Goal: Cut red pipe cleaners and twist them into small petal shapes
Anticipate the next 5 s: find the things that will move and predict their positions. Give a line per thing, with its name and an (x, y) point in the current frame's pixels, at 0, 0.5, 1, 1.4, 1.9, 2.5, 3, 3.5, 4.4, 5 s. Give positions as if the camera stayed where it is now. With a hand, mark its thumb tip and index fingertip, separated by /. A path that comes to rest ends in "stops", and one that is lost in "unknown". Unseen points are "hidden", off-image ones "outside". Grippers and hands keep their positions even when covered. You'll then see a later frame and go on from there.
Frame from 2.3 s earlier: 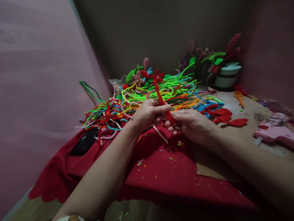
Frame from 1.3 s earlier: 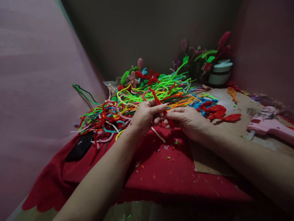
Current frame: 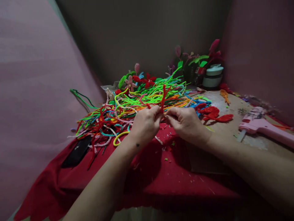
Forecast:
red pipe cleaner petal: (162, 110) (164, 105) (164, 108) (161, 109) (162, 111) (161, 114) (161, 117) (162, 116) (163, 116) (162, 122)
left hand: (164, 115)/(164, 119) (158, 103)/(153, 97) (165, 110)/(162, 114) (163, 108)/(157, 115) (160, 108)/(160, 110) (162, 116)/(158, 120) (163, 113)/(160, 118) (163, 113)/(162, 118) (165, 108)/(163, 115) (169, 111)/(165, 116)
right hand: (166, 117)/(167, 123) (168, 107)/(169, 113) (165, 112)/(169, 117) (163, 115)/(165, 122) (161, 115)/(168, 124) (166, 109)/(161, 106) (161, 118)/(164, 124) (163, 117)/(164, 124) (160, 119)/(161, 127) (160, 118)/(162, 126)

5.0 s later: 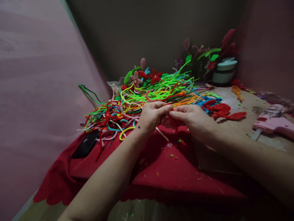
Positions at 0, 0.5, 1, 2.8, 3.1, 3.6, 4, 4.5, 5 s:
red pipe cleaner petal: (170, 118) (182, 104) (184, 108) (175, 111) (174, 106) (176, 105) (177, 104) (179, 103) (178, 106)
left hand: (176, 107)/(173, 112) (184, 116)/(179, 120) (183, 118)/(180, 122) (172, 118)/(172, 119) (168, 107)/(168, 99) (180, 110)/(174, 112) (175, 110)/(173, 111) (177, 109)/(174, 111) (177, 114)/(174, 109)
right hand: (167, 114)/(169, 122) (177, 101)/(181, 101) (177, 106)/(185, 106) (176, 119)/(180, 120) (175, 112)/(180, 115) (175, 112)/(176, 116) (175, 111)/(176, 112) (173, 107)/(176, 109) (174, 107)/(176, 110)

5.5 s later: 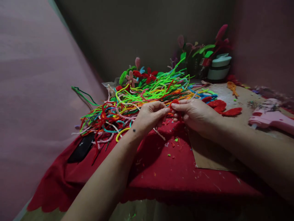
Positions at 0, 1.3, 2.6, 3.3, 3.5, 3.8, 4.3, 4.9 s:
red pipe cleaner petal: (174, 105) (168, 102) (172, 111) (171, 111) (171, 105) (170, 104) (175, 108) (169, 103)
left hand: (172, 109)/(169, 115) (167, 113)/(167, 110) (171, 118)/(169, 120) (170, 116)/(170, 118) (168, 114)/(168, 115) (169, 110)/(168, 115) (170, 113)/(173, 115) (167, 110)/(166, 112)
right hand: (170, 106)/(173, 110) (168, 106)/(172, 108) (170, 103)/(175, 110) (170, 104)/(172, 109) (168, 109)/(173, 112) (170, 110)/(172, 111) (174, 114)/(177, 112) (169, 109)/(167, 110)

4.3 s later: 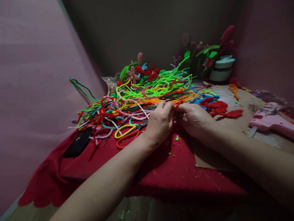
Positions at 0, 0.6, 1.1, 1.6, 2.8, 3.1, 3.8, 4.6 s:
red pipe cleaner petal: (177, 107) (171, 101) (167, 107) (168, 111) (168, 108) (168, 107) (167, 107) (169, 109)
left hand: (172, 112)/(175, 114) (170, 108)/(168, 110) (170, 100)/(168, 104) (168, 109)/(166, 113) (170, 102)/(167, 111) unknown
right hand: (176, 112)/(180, 110) (171, 107)/(170, 108) (168, 113)/(167, 116) (167, 113)/(175, 120) (168, 110)/(166, 118) (170, 111)/(171, 121) (164, 116)/(169, 122) (164, 117)/(170, 122)

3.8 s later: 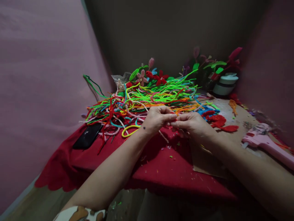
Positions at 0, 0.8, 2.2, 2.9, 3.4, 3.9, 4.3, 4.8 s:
left hand: (179, 117)/(175, 117) (177, 115)/(176, 117) (171, 120)/(172, 124) (174, 119)/(173, 120) (174, 118)/(175, 119) (175, 119)/(177, 120) (173, 121)/(173, 122) (172, 125)/(174, 124)
right hand: (171, 123)/(175, 129) (171, 125)/(175, 129) (176, 120)/(172, 120) (178, 118)/(175, 119) (178, 118)/(175, 119) (177, 117)/(176, 122) (176, 118)/(178, 126) (177, 121)/(179, 126)

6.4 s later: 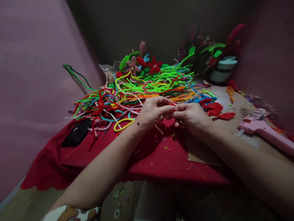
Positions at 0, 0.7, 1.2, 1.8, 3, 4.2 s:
red pipe cleaner petal: (172, 106) (174, 103) (175, 102) (173, 103) (178, 97) (178, 102)
left hand: (175, 108)/(175, 108) (175, 107)/(171, 113) (166, 112)/(168, 116) (170, 115)/(168, 116) (170, 105)/(170, 104) (175, 114)/(174, 113)
right hand: (167, 114)/(172, 116) (169, 110)/(175, 114) (169, 108)/(177, 114) (169, 110)/(175, 115) (174, 104)/(175, 106) (170, 105)/(175, 111)

